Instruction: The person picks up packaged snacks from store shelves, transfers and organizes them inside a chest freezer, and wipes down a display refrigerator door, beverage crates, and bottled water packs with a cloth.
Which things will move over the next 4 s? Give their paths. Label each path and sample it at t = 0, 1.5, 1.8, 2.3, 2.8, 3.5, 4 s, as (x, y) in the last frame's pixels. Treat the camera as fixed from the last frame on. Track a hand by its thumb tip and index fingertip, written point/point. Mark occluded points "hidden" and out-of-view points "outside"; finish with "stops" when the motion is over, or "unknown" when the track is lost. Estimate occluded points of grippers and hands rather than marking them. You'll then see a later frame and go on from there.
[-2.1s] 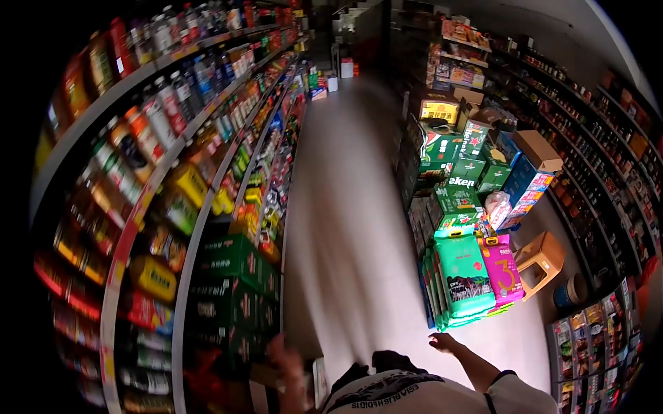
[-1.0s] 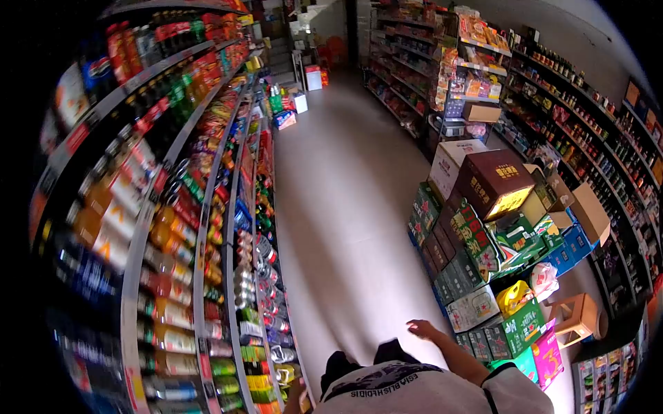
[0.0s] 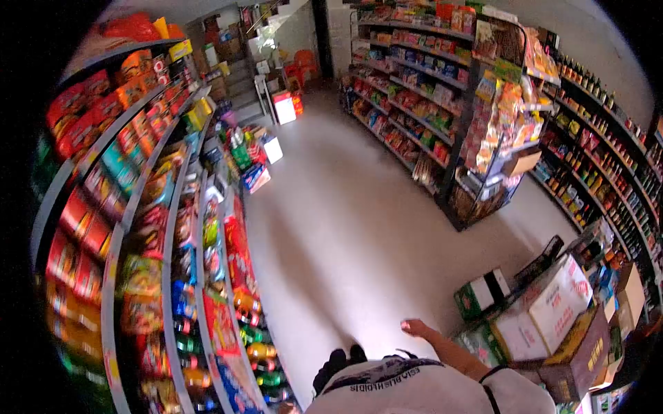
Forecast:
left hand: (296, 392)/(293, 390) (325, 116)/(327, 114) (323, 118)/(325, 119) (314, 109)/(316, 110) (369, 78)/(372, 78) (380, 78)/(383, 77) (382, 80)/(382, 82)
right hand: (400, 328)/(401, 326) (370, 112)/(369, 116) (371, 93)/(371, 95) (381, 93)/(381, 94) (388, 83)/(388, 84) (384, 80)/(388, 81) (377, 75)/(378, 76)

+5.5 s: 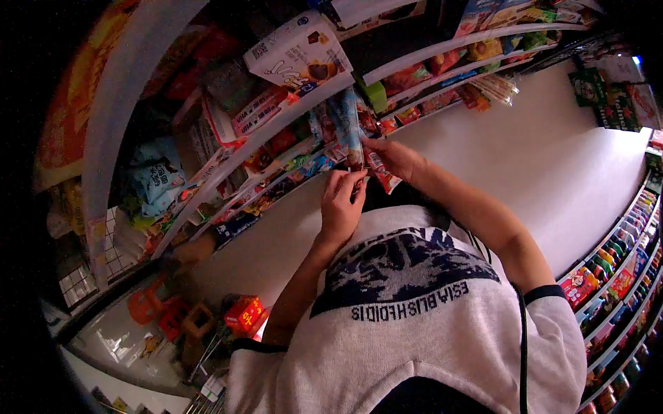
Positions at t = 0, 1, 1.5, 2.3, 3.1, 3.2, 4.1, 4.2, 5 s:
blue and red wrapped ice pops: (373, 155) (364, 142) (433, 139) (443, 153) (430, 155) (431, 156) (447, 157) (444, 156) (418, 154)
blue and red wrapped ice pop: hidden hidden hidden hidden (325, 121) (327, 121) (313, 125) (316, 128) (384, 153)
left hand: (365, 185)/(362, 166) (338, 150)/(334, 145) (305, 112)/(290, 110) (344, 147)/(341, 136) (320, 150)/(315, 147) (326, 140)/(322, 137) (312, 137)/(311, 120) (315, 138)/(315, 115) (408, 192)/(420, 182)
right hand: (364, 137)/(351, 146) (366, 164)/(366, 160) (455, 177)/(446, 161) (450, 185)/(444, 162) (450, 171)/(431, 172) (452, 172)/(430, 172) (454, 200)/(445, 162) (451, 199)/(442, 163) (414, 154)/(401, 168)

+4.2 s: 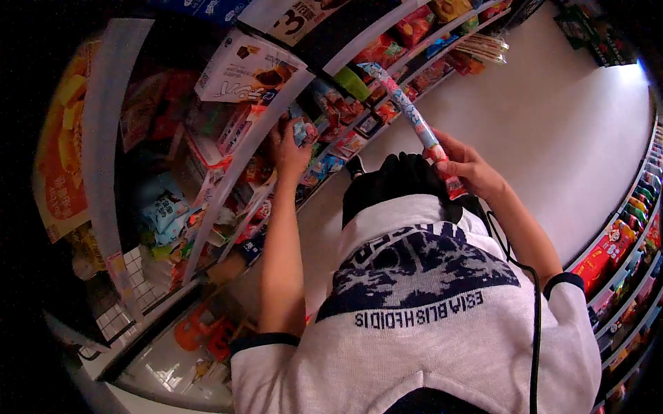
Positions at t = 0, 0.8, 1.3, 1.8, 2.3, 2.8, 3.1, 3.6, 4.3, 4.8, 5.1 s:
blue and red wrapped ice pops: (418, 123) (394, 129) (438, 130) (440, 126) (426, 128) (429, 131) (437, 133) (440, 134) (407, 124) (380, 130) (373, 140)
blue and red wrapped ice pop: (301, 130) (356, 136) (421, 127) hidden hidden hidden hidden hidden hidden hidden hidden
pair of blue and red wrapped ice pops: hidden hidden hidden hidden (294, 136) (282, 156) (270, 152) (283, 137) (323, 153) (354, 149) (356, 151)
left hand: (303, 141)/(297, 119) (393, 170)/(399, 156) (297, 129)/(281, 121) (293, 111)/(291, 111) (290, 145)/(301, 142) (276, 172)/(281, 170) (271, 153)/(265, 149) (288, 139)/(285, 141) (334, 179)/(332, 170) (375, 186)/(362, 160) (366, 179)/(358, 156)
right hand: (440, 167)/(426, 132) (393, 130)/(385, 147) (453, 144)/(438, 147) (442, 142)/(435, 140) (433, 150)/(426, 146) (435, 152)/(430, 148) (438, 153)/(434, 148) (440, 152)/(438, 148) (410, 146)/(399, 138) (365, 152)/(361, 134) (368, 154)/(360, 138)

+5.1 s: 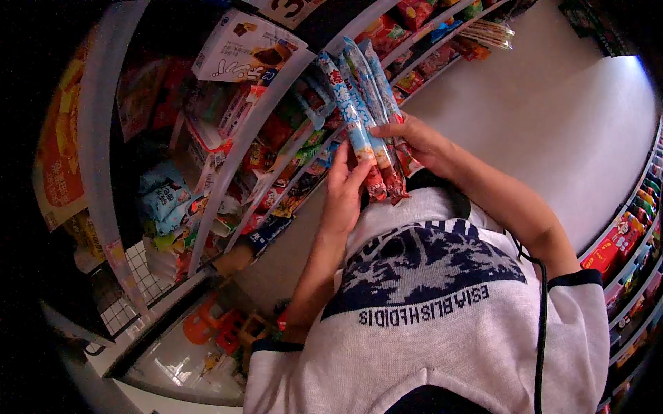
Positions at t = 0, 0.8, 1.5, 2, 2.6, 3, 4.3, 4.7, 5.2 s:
blue and red wrapped ice pops: (377, 117) (389, 112) (436, 110) (480, 116) (483, 124) stops
pair of blue and red wrapped ice pops: (359, 129) (374, 119) hidden hidden hidden hidden hidden hidden hidden
blue and red wrapped ice pop: hidden hidden hidden hidden hidden (295, 114) (319, 171) (305, 167) (306, 111)
left hand: (371, 157)/(362, 134) (396, 155)/(367, 121) (437, 135)/(429, 116) (358, 91)/(335, 67) (331, 96)/(314, 77) (292, 102)/(274, 98) (313, 190)/(316, 179) (305, 171)/(307, 166) (282, 114)/(284, 103)
right hand: (372, 131)/(364, 117) (395, 113)/(383, 115) (430, 106)/(421, 108) (483, 107)/(468, 109) (483, 118)/(472, 119) stops

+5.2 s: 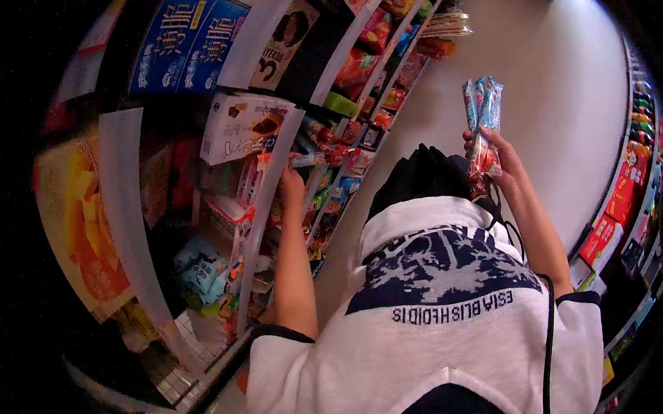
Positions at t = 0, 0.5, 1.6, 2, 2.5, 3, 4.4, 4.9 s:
blue and red wrapped ice pops: (483, 132) (482, 138) (485, 141) (501, 141) (513, 51) outside hidden hidden
blue and red wrapped ice pop: (313, 159) (316, 143) (407, 138) (483, 124) hidden hidden hidden hidden
left hand: (291, 168)/(290, 156) (303, 136)/(290, 149) (401, 181)/(399, 164) (465, 166)/(467, 140) (522, 59)/(516, 49) outside unknown
right hand: (484, 127)/(471, 132) (487, 135)/(470, 131) (479, 156)/(465, 144) (480, 166)/(478, 148) (500, 86)/(502, 63) outside unknown

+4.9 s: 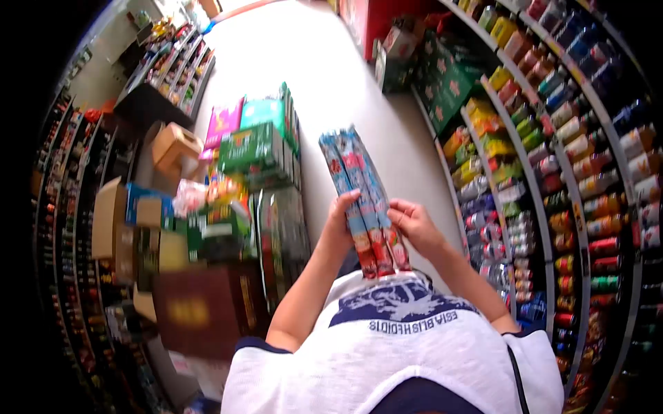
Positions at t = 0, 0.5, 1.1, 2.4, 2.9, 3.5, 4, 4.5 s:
blue and red wrapped ice pops: (364, 202) (361, 60) (335, 8) outside outside outside outside outside
left hand: (353, 193)/(371, 191) (359, 55)/(364, 61) (334, 5)/(338, 10) outside outside outside (403, 2)/(405, 3) (409, 1)/(409, 6)
right hand: (388, 212)/(376, 209) (369, 61)/(371, 71) (334, 8)/(334, 14) outside outside outside outside outside

